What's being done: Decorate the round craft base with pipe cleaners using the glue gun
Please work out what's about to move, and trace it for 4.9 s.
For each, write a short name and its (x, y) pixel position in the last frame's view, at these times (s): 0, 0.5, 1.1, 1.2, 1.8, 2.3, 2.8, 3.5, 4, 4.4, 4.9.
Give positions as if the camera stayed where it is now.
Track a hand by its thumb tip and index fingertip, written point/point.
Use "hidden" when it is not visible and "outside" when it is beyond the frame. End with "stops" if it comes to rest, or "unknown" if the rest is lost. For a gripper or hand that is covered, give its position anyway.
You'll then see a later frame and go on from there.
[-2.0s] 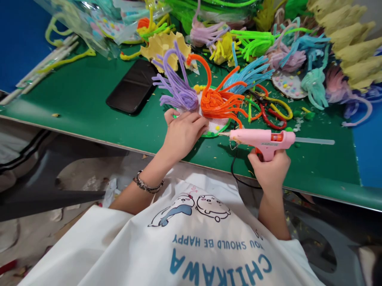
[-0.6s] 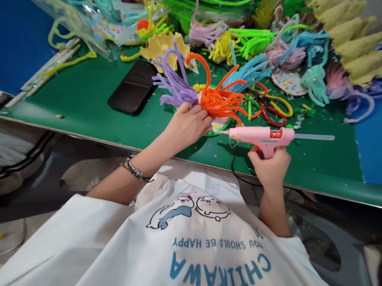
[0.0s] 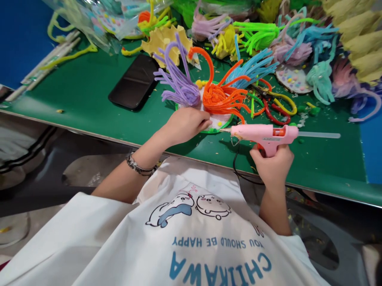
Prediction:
pink hot glue gun: (269, 136) (298, 135) (297, 134) (296, 133) (296, 128) (297, 108) stops
scissors with red and yellow handles: (272, 100) (272, 100) (272, 100) (272, 100) (272, 100) (272, 100) (286, 87) (337, 36) (352, 101) (246, 145) (237, 139)
right hand: (255, 147)/(265, 147) (280, 144)/(293, 147) (279, 142)/(291, 141) (278, 141)/(292, 139) (279, 141)/(292, 138) (285, 110)/(287, 107) (283, 97)/(292, 88) (333, 57)/(344, 41) (299, 122)/(318, 114) (251, 152)/(253, 149) (239, 146)/(248, 141)

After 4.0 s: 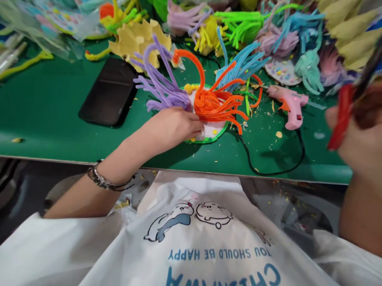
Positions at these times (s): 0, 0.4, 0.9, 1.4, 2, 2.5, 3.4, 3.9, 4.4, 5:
scissors with red and yellow handles: (355, 99) (245, 148) (234, 143) (231, 142) (229, 142) (228, 142) (226, 141) (227, 140) (274, 141) (258, 131)
right hand: (297, 121)/(315, 110) (249, 153)/(252, 149) (237, 149)/(245, 142) (237, 148)/(246, 142) (234, 147)/(240, 143) (235, 145)/(242, 144) (232, 148)/(241, 141) (231, 149)/(240, 140) (267, 150)/(280, 146) (261, 137)/(270, 134)

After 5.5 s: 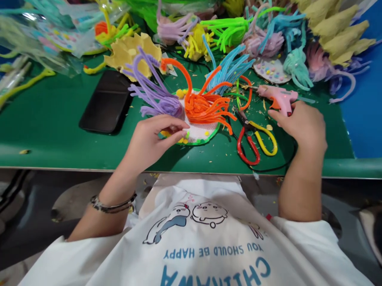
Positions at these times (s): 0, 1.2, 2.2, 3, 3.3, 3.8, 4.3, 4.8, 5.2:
pink hot glue gun: (281, 98) (235, 122) (223, 121) (224, 119) (232, 118) (243, 114) stops
tiny pale pink pipe cleaner piece: (186, 129) (180, 130) (182, 132) (185, 137) (186, 137) (190, 139) hidden hidden hidden
left hand: (185, 131)/(187, 133) (181, 131)/(184, 131) (182, 133)/(185, 132) (183, 139)/(187, 137) (184, 140)/(189, 137) (188, 143)/(191, 139) (189, 151)/(189, 139) (189, 152)/(190, 143) (189, 155)/(192, 145)
right hand: (275, 111)/(287, 114) (230, 139)/(242, 120) (224, 139)/(231, 114) (227, 137)/(234, 113) (230, 136)/(242, 113) (237, 133)/(251, 114) stops

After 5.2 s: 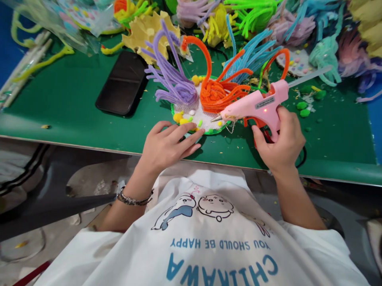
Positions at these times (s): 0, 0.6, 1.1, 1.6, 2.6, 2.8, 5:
pink hot glue gun: (261, 106) (261, 106) (263, 105) (276, 100) (354, 107) (336, 120) (339, 121)
scissors with red and yellow handles: (259, 133) (259, 133) (259, 133) (259, 133) (259, 133) (259, 133) (290, 138)
left hand: (201, 144)/(204, 134) (202, 154)/(201, 131) (203, 135)/(202, 124) (204, 125)/(202, 127) (207, 119)/(208, 119) (220, 123)/(220, 122) (225, 125)/(224, 121)
right hand: (252, 126)/(270, 108) (252, 126)/(269, 108) (255, 123)/(270, 108) (263, 120)/(281, 104) (325, 122)/(342, 121) (312, 130)/(332, 129) (283, 149)/(297, 139)

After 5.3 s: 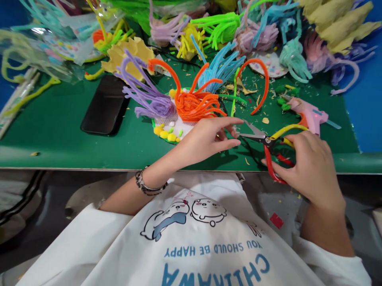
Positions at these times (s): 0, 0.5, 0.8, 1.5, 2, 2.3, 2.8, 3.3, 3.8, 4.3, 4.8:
scissors with red and yellow handles: (272, 143) (289, 130) (313, 112) (233, 142) (229, 143) (229, 141) (229, 141) (228, 140) (225, 139) stops
right hand: (265, 155)/(277, 143) (280, 141)/(297, 133) (304, 124)/(316, 118) (238, 148)/(245, 144) (234, 148)/(241, 147) (233, 149)/(240, 146) (233, 147)/(239, 143) (233, 148)/(240, 143) (231, 148)/(240, 145) (231, 149)/(239, 146) (229, 144)/(237, 140)

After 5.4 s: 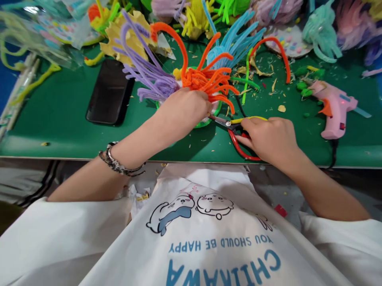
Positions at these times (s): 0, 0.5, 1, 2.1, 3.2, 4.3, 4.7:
pink hot glue gun: (335, 104) (335, 104) (335, 104) (335, 104) hidden (199, 88) (200, 89)
scissors with red and yellow handles: (233, 127) (230, 125) (229, 126) (271, 116) (271, 122) stops
left hand: (213, 107)/(204, 113) (210, 107)/(206, 108) (199, 108)/(198, 116) (183, 109)/(176, 109) (174, 108)/(175, 108) (175, 110)/(175, 110) (175, 110)/(175, 111)
right hand: (237, 135)/(245, 131) (234, 132)/(242, 127) (234, 134)/(242, 130) (285, 120)/(291, 117) unknown

